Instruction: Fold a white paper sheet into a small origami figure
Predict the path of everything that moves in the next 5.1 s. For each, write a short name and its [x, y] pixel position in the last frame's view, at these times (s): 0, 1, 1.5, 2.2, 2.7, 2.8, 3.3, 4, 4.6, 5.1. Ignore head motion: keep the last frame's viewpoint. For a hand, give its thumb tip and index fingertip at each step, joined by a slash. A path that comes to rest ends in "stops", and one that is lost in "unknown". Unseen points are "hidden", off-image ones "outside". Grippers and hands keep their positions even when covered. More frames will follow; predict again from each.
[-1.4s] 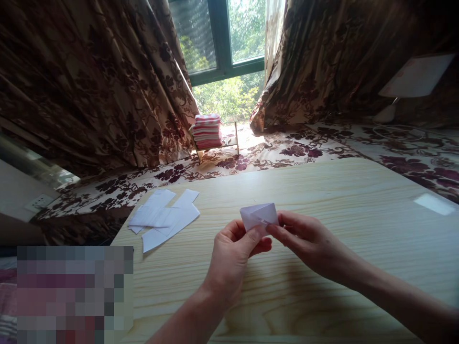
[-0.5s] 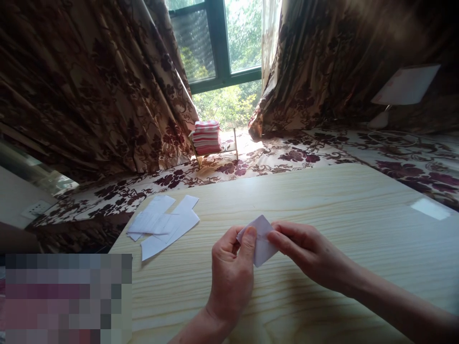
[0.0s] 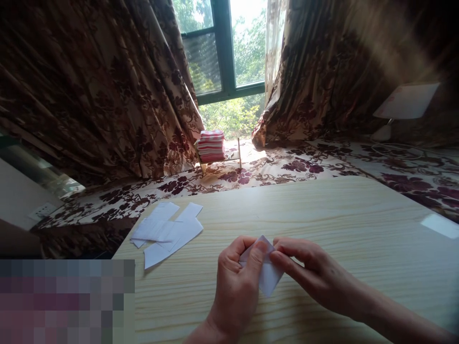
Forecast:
folded white origami paper: [268, 268] [270, 243] [268, 239] [269, 244] [271, 242] [272, 244] [271, 239] [270, 244] [263, 241] [266, 246]
left hand: [267, 242]/[270, 254] [261, 240]/[263, 262] [263, 240]/[278, 250] [264, 241]/[281, 254] [267, 244]/[284, 257] [267, 244]/[285, 259] [268, 252]/[276, 270] [276, 249]/[275, 260] [269, 245]/[269, 255] [275, 248]/[277, 250]
right hand: [270, 254]/[287, 277] [283, 237]/[280, 243] [279, 249]/[270, 242] [276, 252]/[275, 255] [279, 252]/[281, 256] [278, 250]/[280, 256] [280, 239]/[276, 218] [276, 252]/[269, 260] [269, 263]/[274, 280] [274, 243]/[283, 258]

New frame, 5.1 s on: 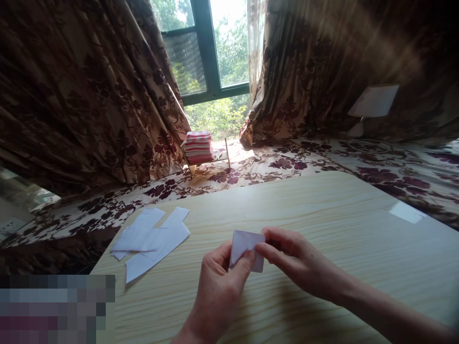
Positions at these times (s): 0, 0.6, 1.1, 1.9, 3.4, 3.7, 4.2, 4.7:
folded white origami paper: [247, 248] [246, 247] [248, 241] [251, 245] [252, 255] [256, 261] [255, 264] [256, 251]
left hand: [256, 250]/[259, 252] [252, 250]/[258, 256] [239, 238]/[249, 253] [249, 252]/[256, 259] [245, 246]/[256, 251] [252, 251]/[258, 270] [246, 249]/[254, 270] [233, 240]/[243, 260]
right hand: [255, 245]/[265, 260] [256, 249]/[263, 269] [257, 242]/[270, 262] [261, 236]/[254, 247] [262, 249]/[268, 263] [262, 253]/[269, 273] [259, 252]/[270, 276] [263, 243]/[275, 267]

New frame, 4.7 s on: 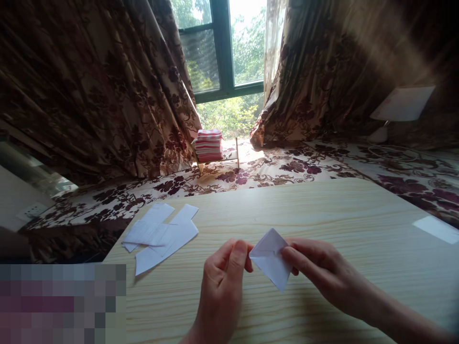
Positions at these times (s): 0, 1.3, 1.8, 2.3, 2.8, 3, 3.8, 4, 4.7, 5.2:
folded white origami paper: [272, 258] [263, 251] [266, 259] [260, 260] [262, 262] [261, 262] [267, 271] [265, 278] [270, 287] [268, 287]
left hand: [249, 245]/[258, 266] [255, 246]/[264, 255] [271, 257]/[280, 257] [259, 254]/[269, 264] [264, 260]/[277, 265] [266, 261]/[279, 267] [274, 275]/[285, 283] [272, 280]/[275, 290] [273, 280]/[275, 300] [273, 285]/[278, 296]
right hand: [281, 251]/[292, 277] [284, 237]/[270, 253] [276, 248]/[274, 261] [279, 265]/[264, 247] [277, 265]/[266, 249] [275, 262]/[266, 253] [277, 266]/[268, 257] [276, 266]/[269, 265] [277, 271]/[273, 277] [279, 272]/[277, 280]

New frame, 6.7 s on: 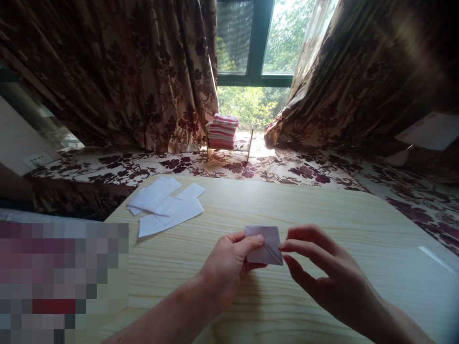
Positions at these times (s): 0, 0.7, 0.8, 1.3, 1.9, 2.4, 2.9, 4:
folded white origami paper: [264, 245] [263, 244] [264, 245] [264, 245] [269, 248] [273, 249] [275, 250] [271, 253]
left hand: [269, 237]/[273, 236] [266, 237]/[272, 237] [268, 237]/[273, 238] [270, 238]/[276, 240] [276, 241]/[285, 243] [281, 242]/[290, 244] [282, 243]/[292, 244] [281, 247]/[288, 258]
right hand: [292, 256]/[279, 249] [289, 257]/[276, 249] [289, 255]/[276, 247] [287, 258]/[276, 254] [285, 247]/[284, 253] [284, 244]/[288, 247] [288, 240]/[291, 253] [282, 246]/[282, 261]

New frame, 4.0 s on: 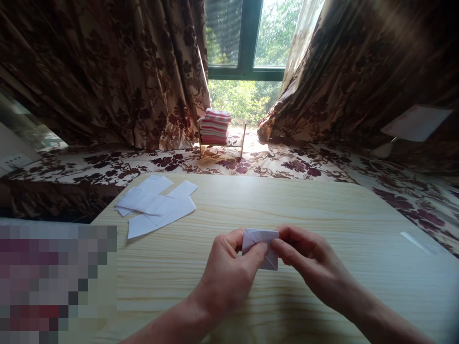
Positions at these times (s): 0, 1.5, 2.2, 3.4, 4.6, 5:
left hand: [271, 242]/[278, 253] [269, 255]/[270, 268] [273, 254]/[276, 265] [274, 238]/[281, 249] [281, 246]/[279, 254] [274, 240]/[274, 246]
right hand: [272, 240]/[273, 255] [280, 249]/[273, 252] [283, 254]/[274, 259] [277, 235]/[275, 249] [276, 239]/[278, 252] [277, 237]/[285, 258]

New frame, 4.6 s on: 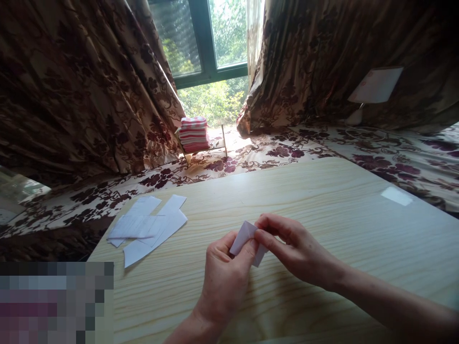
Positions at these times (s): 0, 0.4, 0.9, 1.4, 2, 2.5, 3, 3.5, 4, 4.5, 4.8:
folded white origami paper: [249, 242] [246, 237] [248, 237] [248, 243] [246, 227] [244, 237] [245, 235] [238, 240] [240, 244] [242, 246] [245, 246]
left hand: [260, 238]/[262, 246] [254, 234]/[257, 238] [246, 229]/[258, 234] [257, 238]/[260, 249] [255, 234]/[261, 235] [252, 238]/[258, 242] [239, 227]/[252, 231] [236, 227]/[246, 236] [241, 230]/[248, 246] [244, 234]/[253, 248] [247, 235]/[255, 247]
right hand: [254, 233]/[259, 244] [255, 231]/[267, 248] [256, 229]/[273, 250] [253, 236]/[264, 251] [257, 221]/[260, 237] [258, 235]/[251, 223] [258, 237]/[250, 222] [259, 239]/[245, 234] [259, 239]/[246, 236] [257, 238]/[251, 241] [256, 236]/[255, 241]

